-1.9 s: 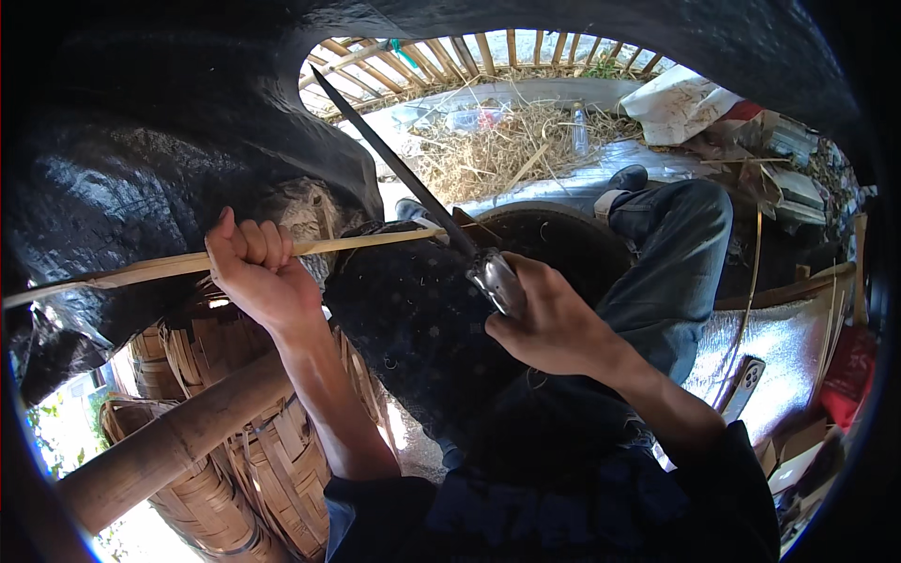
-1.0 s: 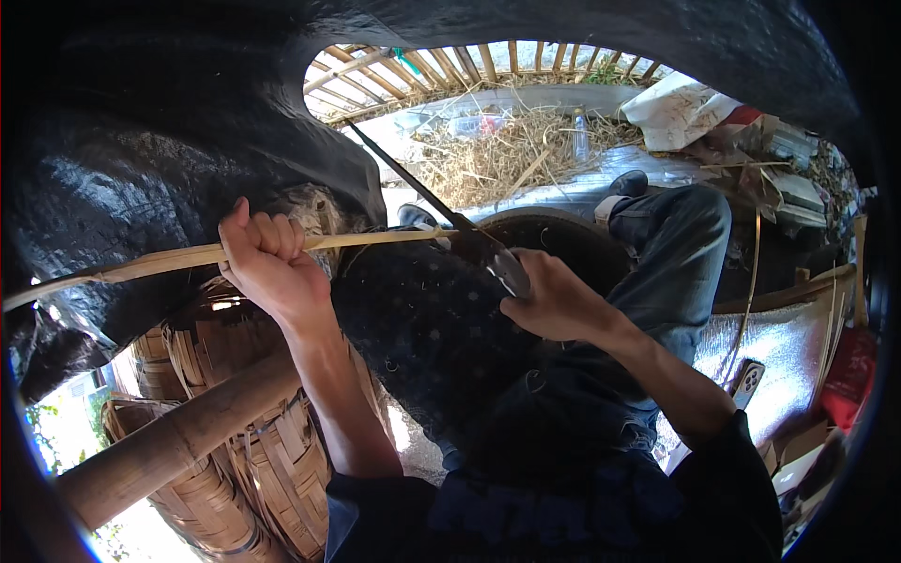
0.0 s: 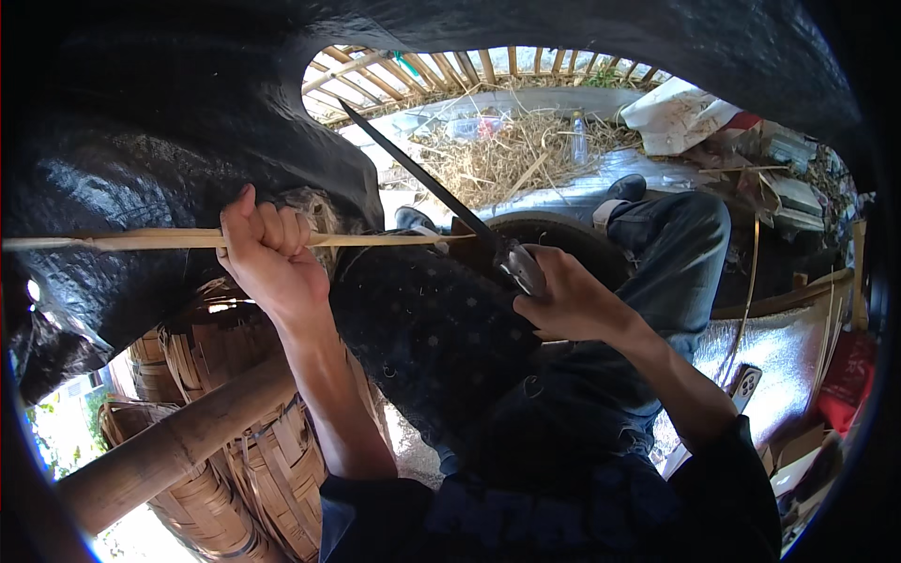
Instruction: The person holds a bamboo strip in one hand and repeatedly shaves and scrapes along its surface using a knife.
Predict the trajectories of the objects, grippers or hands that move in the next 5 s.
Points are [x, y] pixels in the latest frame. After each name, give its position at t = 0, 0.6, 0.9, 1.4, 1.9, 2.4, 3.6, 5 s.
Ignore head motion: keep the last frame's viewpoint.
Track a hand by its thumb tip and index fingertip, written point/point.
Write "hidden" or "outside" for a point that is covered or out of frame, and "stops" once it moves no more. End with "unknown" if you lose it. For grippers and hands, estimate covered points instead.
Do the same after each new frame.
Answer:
long tapered bamboo strip: [198, 242] [199, 238] [204, 240] [212, 242] [203, 250] [195, 282] [226, 264] [241, 257]
long knife with metal handle: [443, 196] [447, 182] [461, 214] [479, 214] [481, 219] [473, 221] [439, 188] [437, 180]
right hand: [525, 296]/[528, 271] [532, 310]/[531, 280] [524, 303]/[527, 285] [528, 301]/[532, 281] [531, 300]/[538, 282] [545, 327]/[547, 291] [516, 330]/[512, 295] [523, 323]/[522, 290]

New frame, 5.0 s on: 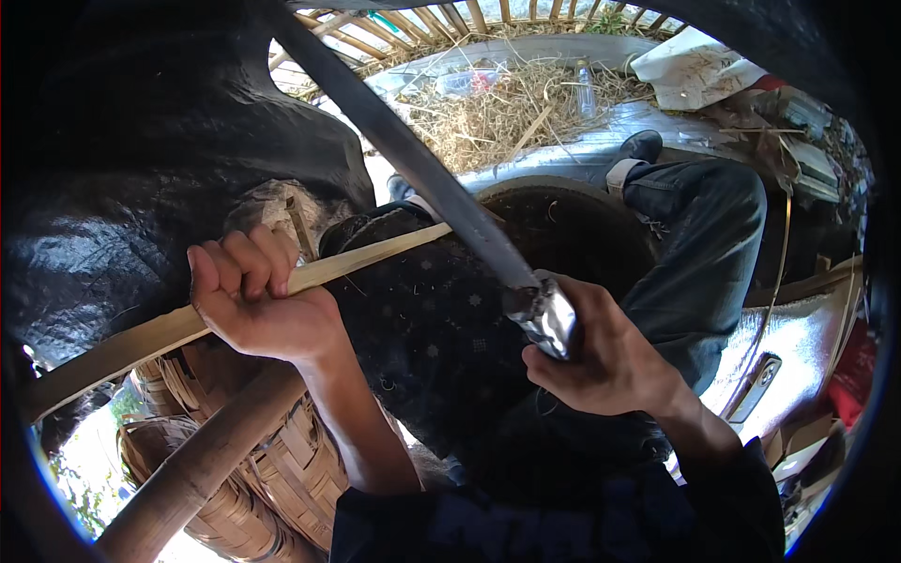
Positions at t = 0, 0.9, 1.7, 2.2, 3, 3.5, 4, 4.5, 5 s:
long tapered bamboo strip: [183, 325] [191, 302] [190, 295] [190, 269] [192, 311] [189, 321] [189, 314] [190, 302] [223, 270]
long knife with metal handle: [420, 169] [455, 226] [404, 191] [441, 179] [483, 188] [441, 245] [451, 220] [463, 234] [469, 207]
left hand: [188, 250]/[242, 296] [220, 226]/[260, 279] [226, 218]/[262, 268] [237, 201]/[272, 257] [213, 236]/[249, 285] [204, 252]/[243, 298] [205, 244]/[244, 287] [218, 225]/[255, 275] [243, 208]/[296, 261]
right hand: [540, 352]/[538, 310] [529, 337]/[527, 305] [518, 337]/[507, 282] [530, 325]/[529, 283] [555, 334]/[553, 304] [522, 360]/[519, 344] [520, 329]/[517, 314] [523, 337]/[529, 306] [534, 331]/[538, 288]

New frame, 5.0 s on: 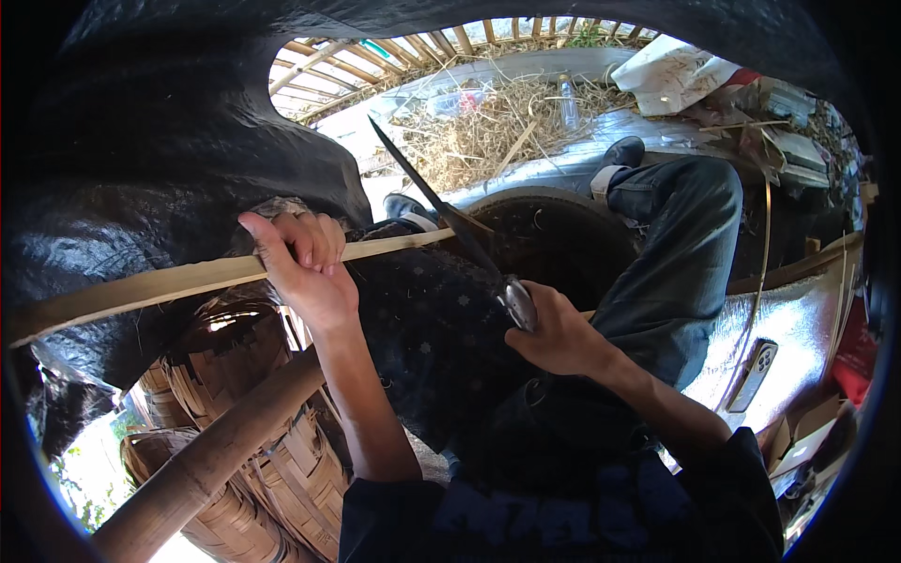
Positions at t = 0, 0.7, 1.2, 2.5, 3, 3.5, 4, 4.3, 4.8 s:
long tapered bamboo strip: [232, 270] [239, 284] [249, 299] [209, 278] [177, 310] [173, 306] [180, 305] [178, 301] [176, 296]
long knife with metal handle: [449, 217] [418, 222] [402, 210] [414, 235] [396, 224] [386, 212] [383, 233] [426, 226] [469, 241]
left hand: [250, 217]/[295, 264] [280, 237]/[298, 289] [298, 245]/[308, 287] [279, 247]/[297, 274] [168, 265]/[232, 306] [190, 235]/[227, 297] [200, 238]/[234, 305] unknown
right hand: [515, 327]/[518, 288] [508, 337]/[508, 295] [487, 320]/[486, 285] [480, 330]/[485, 293] [487, 344]/[492, 287] [488, 372]/[484, 325] [485, 363]/[479, 312] [504, 330]/[503, 294] [534, 327]/[539, 301]

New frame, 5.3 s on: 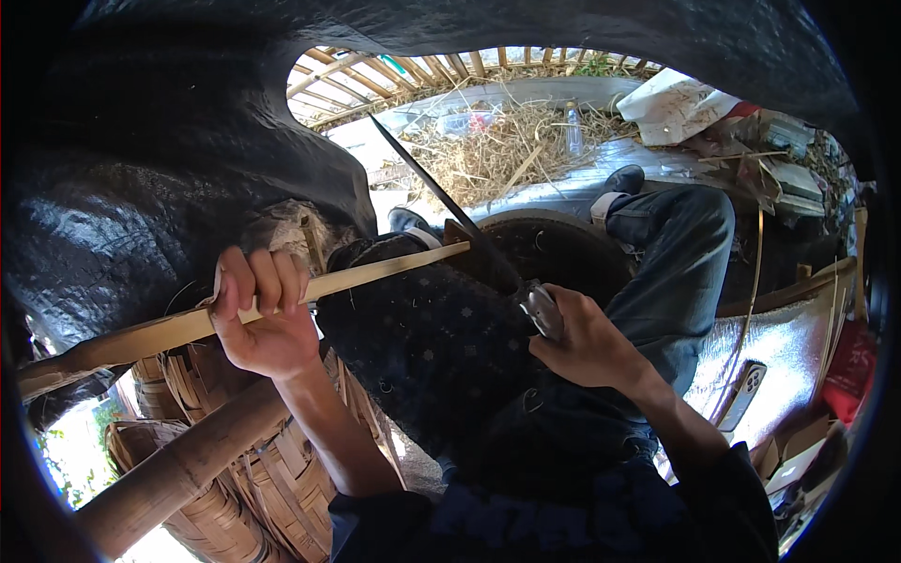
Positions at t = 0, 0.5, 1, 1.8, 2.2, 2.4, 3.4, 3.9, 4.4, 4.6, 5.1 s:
long tapered bamboo strip: [197, 324] [210, 338] [219, 333] [236, 325] [221, 328] [227, 314] [226, 317] [215, 312] [204, 306] [206, 307] [216, 343]
long knife with metal handle: [462, 217] [415, 220] [411, 227] [425, 238] [452, 254] [431, 207] [457, 231] [496, 253] [504, 254] [471, 215] [463, 210]
left hand: [220, 278]/[250, 305] [241, 277]/[270, 327] unknown
right hand: [539, 339]/[542, 293] [502, 356]/[500, 316] [500, 353]/[497, 323] [499, 322]/[502, 308] [517, 332]/[518, 317] [513, 309]/[511, 287] [535, 288]/[533, 268] [554, 290]/[550, 278] [558, 284]/[558, 274] [549, 274]/[548, 260] [542, 312]/[547, 273]

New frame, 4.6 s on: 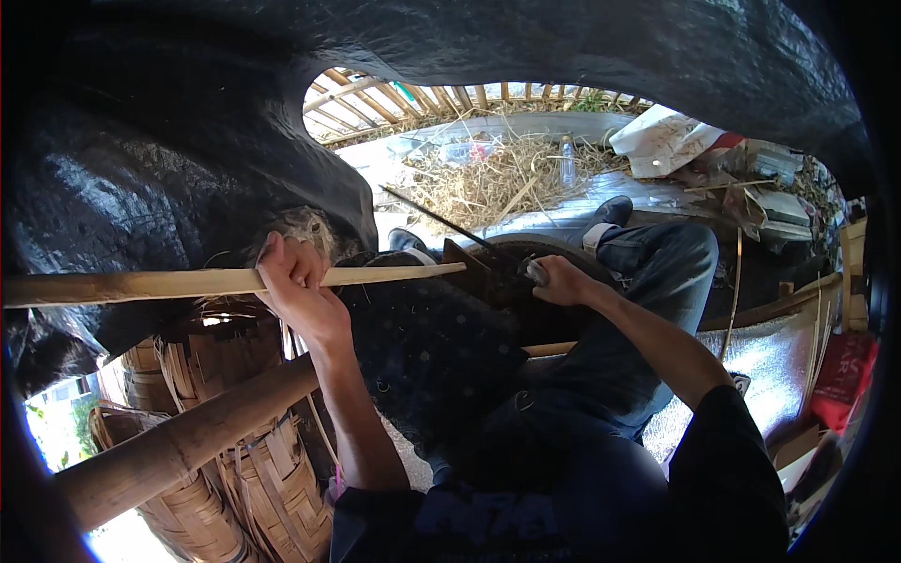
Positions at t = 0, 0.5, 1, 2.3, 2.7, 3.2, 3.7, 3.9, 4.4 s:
long tapered bamboo strip: [232, 281] [239, 314] [242, 301] [251, 273] [246, 280] [251, 266] [255, 263] [257, 257] [253, 255]
long knife with metal handle: [469, 235] [463, 227] [444, 238] [460, 290] [437, 200] [429, 207] [409, 226] [448, 262] [451, 263]
left hand: [270, 239]/[286, 280] [267, 265]/[294, 292] [268, 264]/[285, 305] [295, 232]/[299, 285] [285, 238]/[290, 287] [295, 226]/[299, 278] [309, 222]/[315, 258] [306, 221]/[307, 275] [304, 222]/[308, 276]
right hand: [539, 291]/[539, 279] [532, 320]/[537, 286] [516, 341]/[521, 303] [503, 338]/[506, 323] [513, 329]/[511, 319] [497, 323]/[496, 312] [486, 328]/[486, 297] [496, 341]/[498, 322] [497, 337]/[502, 330]

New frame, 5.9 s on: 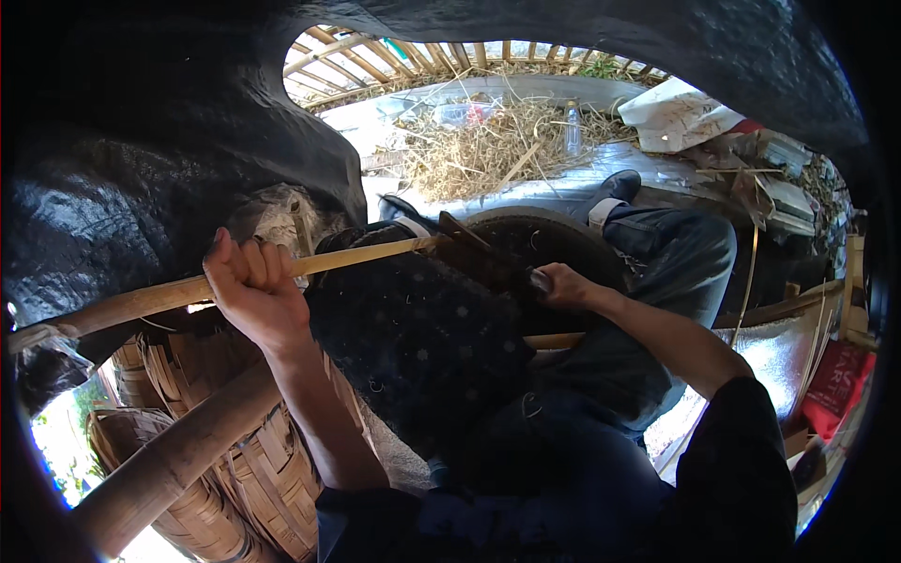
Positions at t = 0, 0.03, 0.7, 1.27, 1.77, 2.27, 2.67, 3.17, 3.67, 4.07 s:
long tapered bamboo strip: [193, 290] [194, 290] [216, 298] hidden hidden [200, 286] [199, 303] [205, 304] [223, 336] [225, 333]
long knife with metal handle: [469, 243] [468, 241] [463, 230] [440, 223] [444, 205] [465, 217] [480, 221] [507, 167] [455, 216] [437, 207]
left hand: [221, 233]/[238, 288] [221, 234]/[239, 288] [238, 233]/[260, 293] unknown
right hand: [537, 296]/[534, 287] [537, 296]/[535, 286] [523, 304]/[528, 298] [528, 294]/[532, 283] [527, 283]/[525, 270] [538, 282]/[538, 272] [544, 280]/[545, 269] [574, 294]/[580, 280] [510, 353]/[508, 328] [509, 334]/[508, 314]

